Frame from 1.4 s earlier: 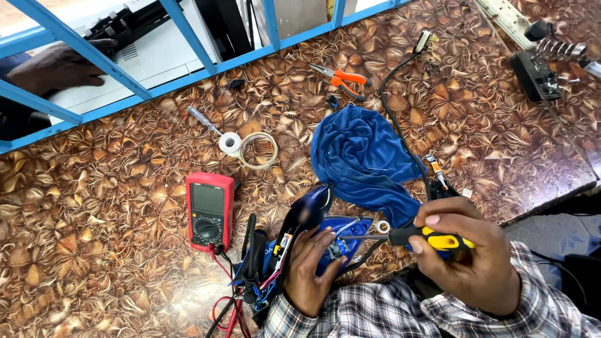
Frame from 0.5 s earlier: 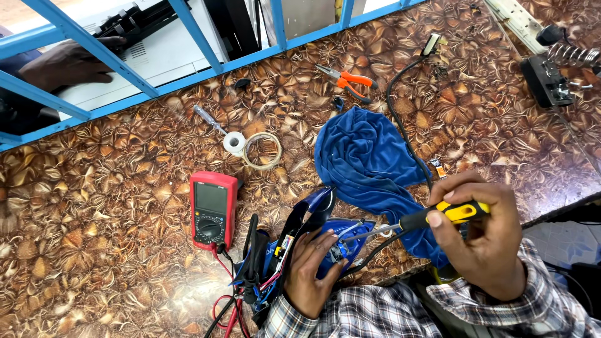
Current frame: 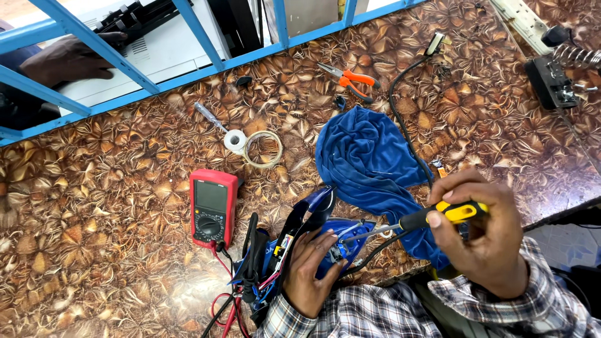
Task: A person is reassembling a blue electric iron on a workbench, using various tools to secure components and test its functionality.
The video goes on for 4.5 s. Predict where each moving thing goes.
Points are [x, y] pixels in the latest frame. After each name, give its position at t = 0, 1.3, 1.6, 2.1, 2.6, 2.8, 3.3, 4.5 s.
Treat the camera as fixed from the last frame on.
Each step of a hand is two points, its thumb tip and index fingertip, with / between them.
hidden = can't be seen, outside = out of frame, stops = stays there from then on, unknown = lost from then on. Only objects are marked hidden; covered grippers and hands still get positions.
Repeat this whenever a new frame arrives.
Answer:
yellow and black screwdriver: [427, 219] [378, 253] [372, 253] [381, 236] [385, 222] [383, 232] [391, 223] [396, 223]
blue electric iron: [300, 247] [294, 256] [290, 256] [293, 251] stops
right hand: [432, 218]/[450, 203] [384, 281]/[351, 249] [371, 280]/[361, 248] [375, 250]/[385, 213] [377, 240]/[399, 211] [380, 245]/[370, 220] [394, 223]/[402, 198] [389, 253]/[356, 215]

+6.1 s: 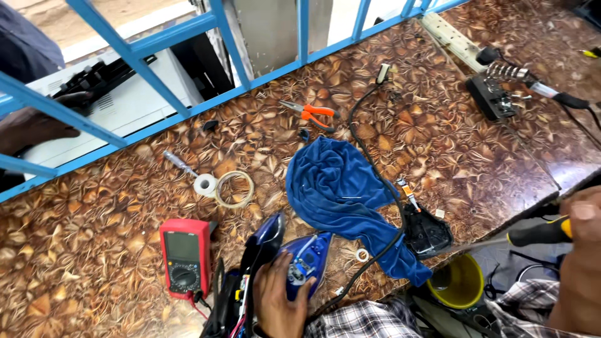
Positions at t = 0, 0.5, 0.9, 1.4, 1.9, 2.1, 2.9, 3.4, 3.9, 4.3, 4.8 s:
yellow and black screwdriver: [535, 235] [530, 240] [443, 222] [361, 280] [358, 297] [354, 304] [346, 297] [340, 293] [308, 268] [302, 272] [300, 277]
blue electric iron: [268, 277] [248, 274] [232, 287] [254, 297] [257, 308] [258, 308] [252, 307] [250, 304] [245, 296] stops
left hand: [312, 279]/[289, 255] [283, 271]/[257, 255] [262, 274]/[238, 258] [298, 301]/[281, 273] [303, 321]/[291, 286] [304, 320]/[290, 285] [298, 297]/[279, 272] [296, 291]/[274, 267] [290, 278]/[265, 258] stops
right hand: [571, 224]/[566, 227] [526, 195]/[526, 208] [422, 222]/[426, 219] [351, 287]/[349, 279] [350, 300]/[353, 294] [354, 307]/[356, 306] [350, 306]/[341, 308] [330, 301]/[328, 296] [288, 270]/[286, 268] stops

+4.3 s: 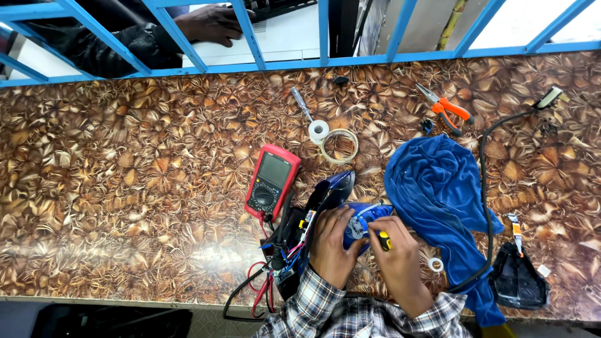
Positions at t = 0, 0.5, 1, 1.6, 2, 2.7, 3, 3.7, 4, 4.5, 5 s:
yellow and black screwdriver: [383, 239] [379, 243] [395, 255] [465, 228] [451, 213] [398, 220] [395, 219] [418, 208] [410, 223] [405, 221] [412, 211]
right hand: [369, 232]/[370, 227] [367, 234]/[369, 229] [378, 248]/[369, 224] [565, 216]/[548, 211] [536, 196]/[530, 183] [391, 242]/[409, 217] [413, 242]/[396, 197] [434, 251]/[383, 207] [425, 262]/[376, 214] [422, 246]/[397, 196] [446, 238]/[373, 210]

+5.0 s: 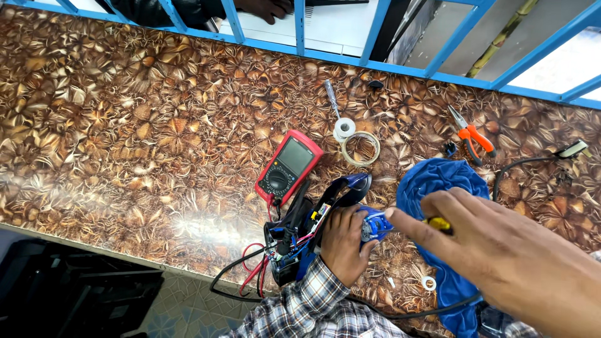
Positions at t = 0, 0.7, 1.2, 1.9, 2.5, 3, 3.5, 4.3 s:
yellow and black screwdriver: [434, 224] [421, 231] [419, 224] [420, 228] [432, 235] [553, 280] [445, 238] [570, 319]
blue electric iron: [324, 228] [325, 228] [327, 229] [325, 232] [329, 231] [339, 220] [344, 219] [352, 216]
right hand: [461, 258]/[396, 215] [424, 261]/[425, 210] [439, 239]/[423, 206] [434, 245]/[443, 208] [447, 255]/[436, 207] [529, 274]/[523, 264] [440, 239]/[442, 231] [546, 303]/[550, 308]

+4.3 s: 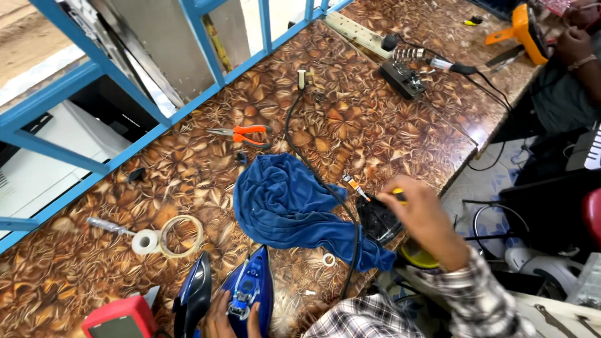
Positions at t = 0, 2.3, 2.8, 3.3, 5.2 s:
yellow and black screwdriver: [396, 195] hidden hidden [372, 220] [379, 105]
blue electric iron: [228, 300] [231, 294] [231, 298] [223, 327] [183, 335]
blue cloth: [286, 207] [286, 207] [286, 207] [286, 207] [357, 122]
left hand: [256, 300]/[227, 292] [261, 299]/[231, 290] [262, 298]/[232, 288] [277, 304]/[218, 290] [226, 337]/[193, 301]

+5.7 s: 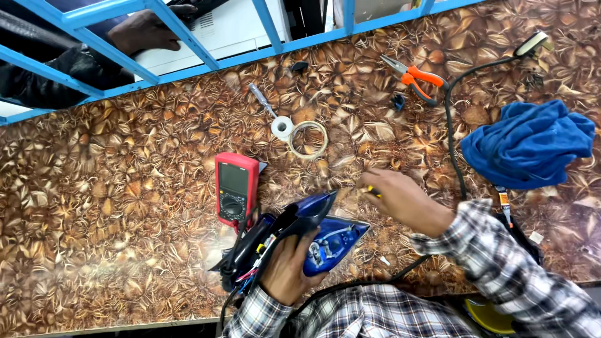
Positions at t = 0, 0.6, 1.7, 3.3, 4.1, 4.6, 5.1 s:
yellow and black screwdriver: [374, 192] hidden [339, 292] [487, 273] [432, 264] [374, 255] [332, 278]
blue electric iron: [291, 246] [284, 247] [280, 256] stops
left hand: [326, 277]/[316, 227] [322, 269]/[309, 228] [307, 302]/[309, 291] [291, 296]/[287, 293] [305, 288]/[278, 255] [315, 270]/[295, 246] [310, 269]/[295, 248]
right hand: [362, 199]/[359, 192] [332, 208]/[324, 203] [310, 302]/[313, 299] [504, 258]/[510, 279] unknown

